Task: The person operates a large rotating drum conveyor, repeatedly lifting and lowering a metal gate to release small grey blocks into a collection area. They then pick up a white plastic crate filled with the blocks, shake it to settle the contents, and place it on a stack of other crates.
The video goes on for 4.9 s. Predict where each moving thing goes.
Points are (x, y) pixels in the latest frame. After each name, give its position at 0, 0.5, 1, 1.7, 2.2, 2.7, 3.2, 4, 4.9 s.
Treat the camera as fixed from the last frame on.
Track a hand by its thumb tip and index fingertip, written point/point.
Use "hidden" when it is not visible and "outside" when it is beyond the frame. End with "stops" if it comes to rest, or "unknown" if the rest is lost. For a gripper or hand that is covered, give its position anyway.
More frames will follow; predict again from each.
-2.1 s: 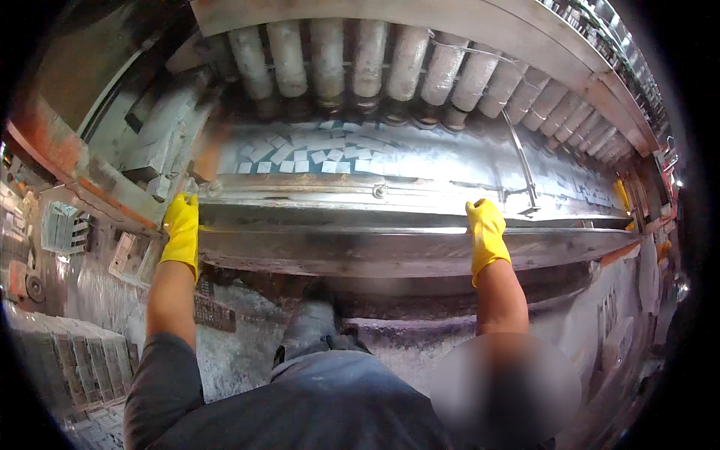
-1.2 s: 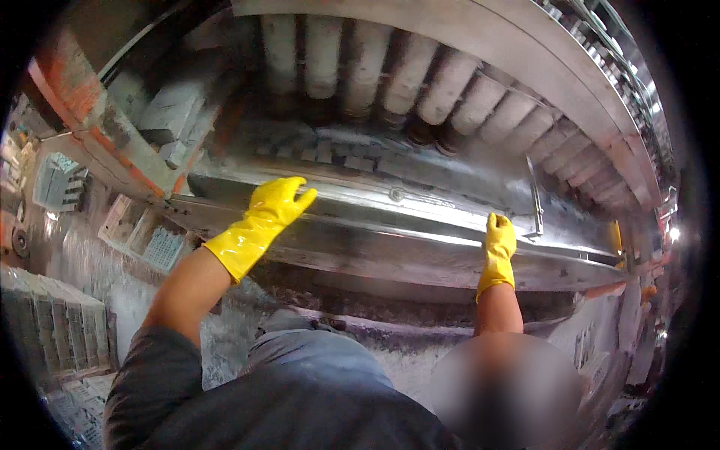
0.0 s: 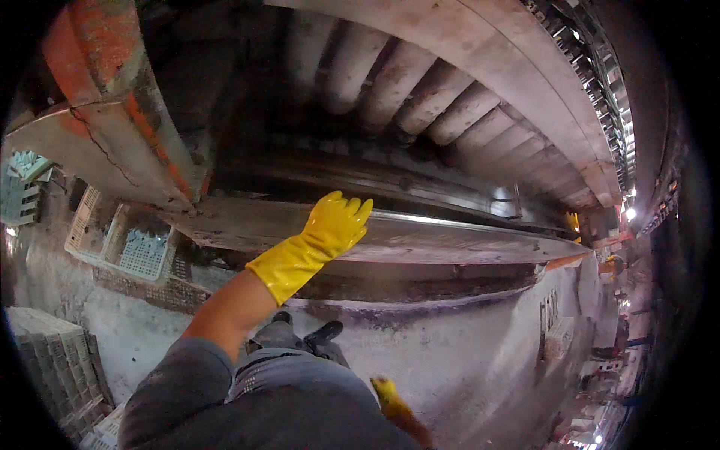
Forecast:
long metal gate: (399, 236) (462, 224) (466, 228) (519, 239) (519, 234) (523, 233) (536, 232) (542, 230) (537, 234)
left hand: (365, 228)/(366, 205) (346, 202)/(352, 177) (311, 154)/(305, 143) (492, 206)/(479, 203) (508, 213)/(500, 213) (513, 213)/(507, 204) (502, 201)/(497, 188) (502, 189)/(502, 175) (525, 215)/(520, 204)
right hand: (368, 377)/(371, 376) (362, 411)/(359, 416) (387, 385)/(381, 390) (419, 388)/(412, 393) (502, 314)/(500, 315) (549, 224)/(550, 224) (547, 225)/(547, 227) stops

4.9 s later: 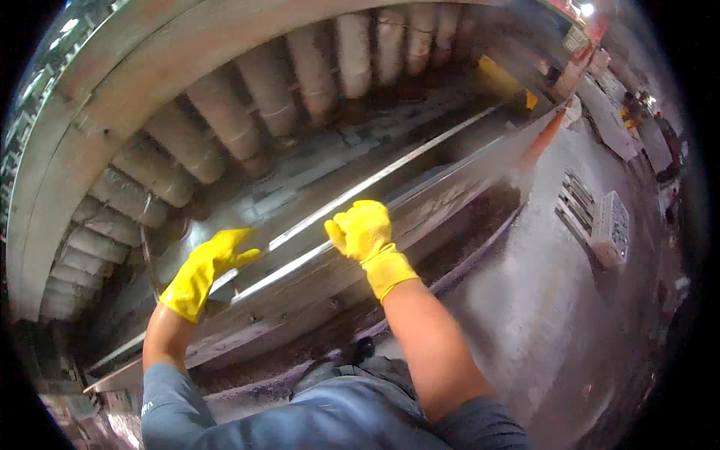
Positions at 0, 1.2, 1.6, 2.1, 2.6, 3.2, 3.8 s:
long metal gate: (276, 298) (217, 333) (185, 339) (152, 360) (131, 368) stops
left hand: (258, 256)/(256, 232) outside outside outside (106, 396)/(98, 390) (94, 353)/(92, 347) (94, 350)/(94, 345)
right hand: (327, 221)/(345, 228) (198, 309)/(177, 286) (132, 338)/(130, 318) (130, 360)/(134, 345) (123, 362)/(126, 346) (134, 323)/(144, 318) (135, 320)/(146, 315)

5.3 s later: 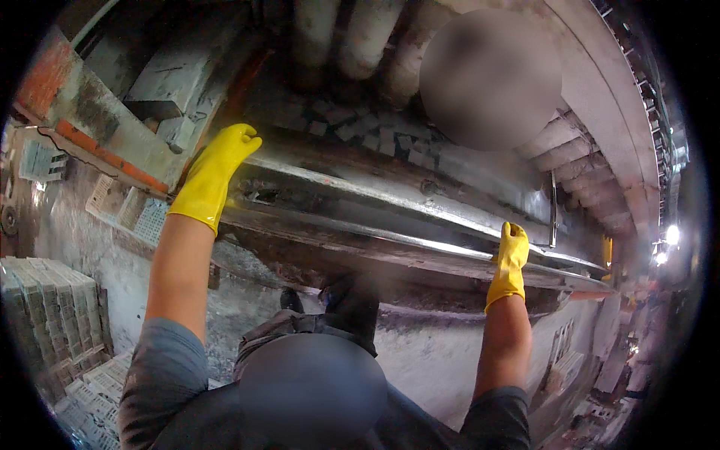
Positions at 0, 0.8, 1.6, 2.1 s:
long metal gate: (399, 245) (416, 249) (420, 248) (411, 264)
left hand: (259, 142)/(253, 132) (242, 141)/(232, 127) (259, 137)/(248, 125) (284, 160)/(271, 153)

